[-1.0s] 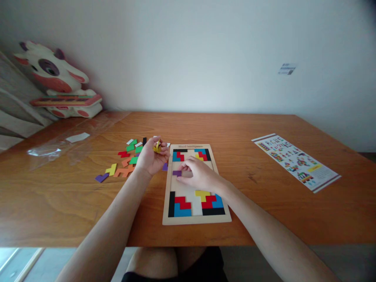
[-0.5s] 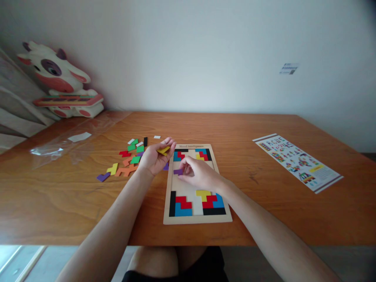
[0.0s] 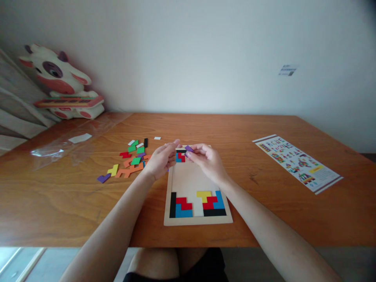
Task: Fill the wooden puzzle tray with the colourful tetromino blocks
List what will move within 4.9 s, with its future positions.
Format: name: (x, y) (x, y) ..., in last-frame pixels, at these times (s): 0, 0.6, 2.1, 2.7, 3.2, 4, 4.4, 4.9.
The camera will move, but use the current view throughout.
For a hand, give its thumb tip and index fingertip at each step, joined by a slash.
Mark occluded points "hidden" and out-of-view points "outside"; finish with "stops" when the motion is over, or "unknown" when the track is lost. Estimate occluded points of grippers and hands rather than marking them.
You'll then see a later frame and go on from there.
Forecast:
purple tetromino block: (189, 149) (172, 139) hidden hidden hidden hidden hidden hidden
blue L-shaped block: (178, 157) (178, 157) (178, 157) (178, 157) (178, 160) (181, 162) (182, 160) (183, 164)
red Z-shaped block: (182, 157) (182, 157) (182, 157) (182, 157) (184, 162) (187, 170) (190, 172) (190, 172)
left hand: (180, 143)/(179, 148) (177, 140)/(175, 145) (165, 147)/(166, 140) (183, 165)/(185, 161) (181, 164)/(177, 157) (181, 164)/(178, 159) (180, 163)/(180, 156) (181, 165)/(179, 161)
right hand: (187, 155)/(189, 151) (198, 143)/(195, 142) (201, 144)/(200, 144) (204, 146)/(201, 144) (188, 167)/(180, 163) (187, 167)/(188, 168) (184, 164)/(185, 163) (187, 166)/(184, 159)

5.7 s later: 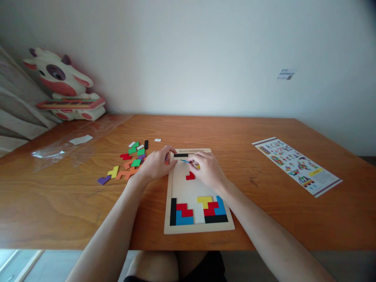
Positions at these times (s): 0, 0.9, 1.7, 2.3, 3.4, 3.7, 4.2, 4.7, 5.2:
blue L-shaped block: (184, 161) (177, 159) (177, 157) (174, 160) stops
left hand: (176, 160)/(174, 155) (180, 160)/(177, 162) (174, 158)/(173, 156) (170, 154)/(169, 157) stops
right hand: (189, 164)/(185, 164) (195, 156)/(192, 157) (191, 163)/(190, 162) (190, 174)/(188, 168) (191, 177)/(190, 171) stops

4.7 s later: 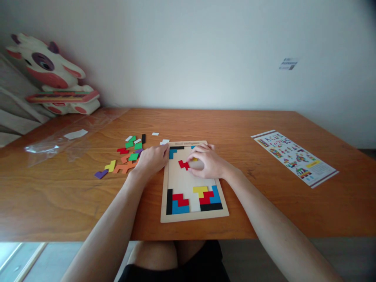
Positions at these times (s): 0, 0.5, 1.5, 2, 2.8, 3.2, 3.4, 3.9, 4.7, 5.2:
red Z-shaped block: (184, 164) (184, 165) (184, 163) (179, 159) stops
right hand: (189, 170)/(189, 164) (189, 170)/(189, 164) (188, 168)/(189, 163) (182, 162)/(183, 159) (182, 163)/(183, 159) (181, 164)/(183, 160) (182, 162)/(183, 158) (182, 162)/(182, 159) (181, 164)/(183, 159) (181, 162)/(185, 158)

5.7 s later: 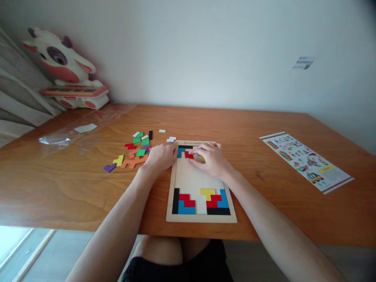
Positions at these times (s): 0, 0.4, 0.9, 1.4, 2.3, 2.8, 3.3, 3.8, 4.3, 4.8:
right hand: (189, 160)/(191, 156) (186, 159)/(188, 156) (191, 158)/(190, 156) (194, 151)/(191, 153) (192, 150)/(191, 152) (192, 151)/(190, 151) (199, 147)/(195, 144) (199, 149)/(195, 146) (208, 145)/(206, 143) (193, 157)/(184, 154)

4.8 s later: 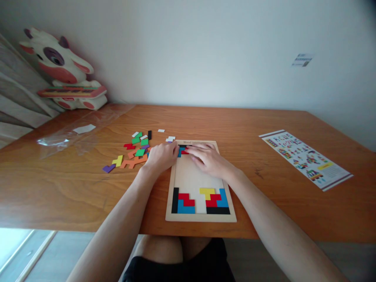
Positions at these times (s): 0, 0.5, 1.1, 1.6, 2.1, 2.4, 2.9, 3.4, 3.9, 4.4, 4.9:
red Z-shaped block: (185, 152) (187, 155) (191, 156) (192, 157) (192, 157) (192, 157) (191, 157) (190, 155) (190, 152) (190, 154) (188, 155)
left hand: (178, 147)/(176, 148) (178, 147)/(175, 149) (179, 146)/(175, 149) (181, 150)/(175, 151) (179, 148)/(175, 150) (178, 147)/(175, 150) (178, 148)/(175, 150) (178, 148)/(175, 149) (180, 147)/(178, 146) (187, 157)/(188, 154) (188, 156)/(190, 156)
right hand: (192, 156)/(183, 153) (189, 158)/(186, 157) (190, 158)/(188, 156) (191, 159)/(189, 156) (195, 160)/(189, 156) stops

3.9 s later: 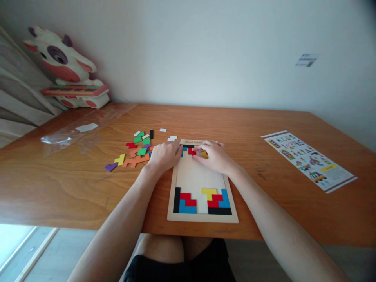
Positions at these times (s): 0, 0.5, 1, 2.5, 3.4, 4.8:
left hand: (181, 147)/(180, 145) (189, 157)/(190, 153) (190, 156)/(192, 155) (180, 146)/(179, 142) (178, 146)/(176, 143) (180, 137)/(178, 136)
right hand: (194, 156)/(194, 152) (194, 157)/(195, 152) (195, 158)/(194, 154) (192, 158)/(187, 158) (188, 154)/(187, 155) (223, 134)/(222, 132)

